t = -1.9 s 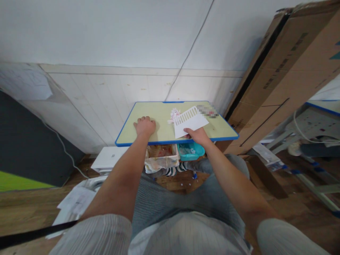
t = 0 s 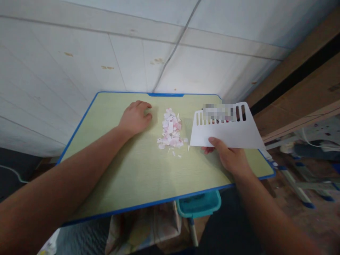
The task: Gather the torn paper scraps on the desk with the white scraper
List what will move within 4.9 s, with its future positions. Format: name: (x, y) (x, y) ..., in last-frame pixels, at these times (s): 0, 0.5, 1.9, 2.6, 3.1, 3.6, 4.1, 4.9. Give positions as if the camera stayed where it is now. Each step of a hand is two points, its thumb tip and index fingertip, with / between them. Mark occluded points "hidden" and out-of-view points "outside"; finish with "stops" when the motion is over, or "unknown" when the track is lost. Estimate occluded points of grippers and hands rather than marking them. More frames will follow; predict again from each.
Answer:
white slotted plastic scraper: (225, 129) (227, 143) (223, 154) (222, 156) (211, 121) (189, 109) (186, 111) (183, 128)
thin paper scrap: (189, 148) (191, 171) (200, 194) hidden hidden hidden hidden hidden
torn paper scrap: hidden hidden hidden hidden (162, 145) (162, 145) (162, 140) (164, 166)
right hand: (206, 137)/(206, 147) (209, 158)/(209, 168) (211, 166)/(215, 171) (211, 169)/(217, 177) (192, 135)/(200, 145) (175, 126)/(185, 135) (170, 129)/(181, 140) (166, 152)/(180, 160)

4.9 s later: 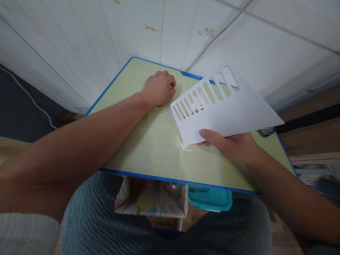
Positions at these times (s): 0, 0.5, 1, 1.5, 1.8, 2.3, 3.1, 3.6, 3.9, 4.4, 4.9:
white slotted plastic scraper: (222, 110) (215, 122) (217, 132) (257, 91) (244, 98) (235, 99) (232, 105) (230, 107) (231, 107) (216, 133) (234, 107)
torn paper scrap: (184, 147) (196, 169) (210, 186) hidden hidden hidden hidden hidden hidden hidden hidden
torn paper scrap: hidden hidden hidden hidden hidden hidden (193, 136) (196, 142) (193, 141) (210, 182) hidden
right hand: (194, 132)/(205, 145) (203, 152)/(208, 158) (213, 161)/(214, 164) (219, 116)/(227, 129) (216, 121)/(221, 132) (209, 117)/(216, 133) (203, 130)/(212, 139) (207, 127)/(216, 138) (206, 129)/(215, 139) (212, 161)/(217, 164) (209, 134)/(216, 145)

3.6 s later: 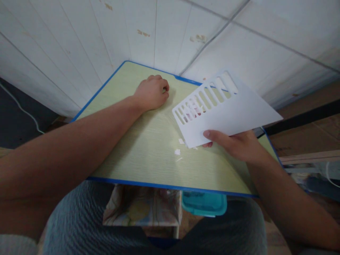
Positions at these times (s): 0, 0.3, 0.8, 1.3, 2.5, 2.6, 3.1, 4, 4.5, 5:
white slotted plastic scraper: (222, 112) (223, 111) (209, 138) (225, 112) (223, 107) (221, 108) (209, 133) (232, 105) (216, 118) (206, 145)
torn paper scrap: (190, 147) (187, 146) (204, 188) hidden hidden hidden hidden hidden hidden hidden
torn paper scrap: (181, 141) (181, 141) (181, 141) (181, 141) (182, 141) (184, 143) (199, 180) hidden hidden hidden
right hand: (200, 131)/(209, 142) (199, 133)/(208, 143) (206, 166)/(210, 168) (202, 138)/(209, 149) (197, 129)/(209, 143) (197, 132)/(209, 143) (204, 159)/(211, 164) (204, 125)/(214, 136) (200, 144)/(210, 149) (207, 171)/(209, 171)

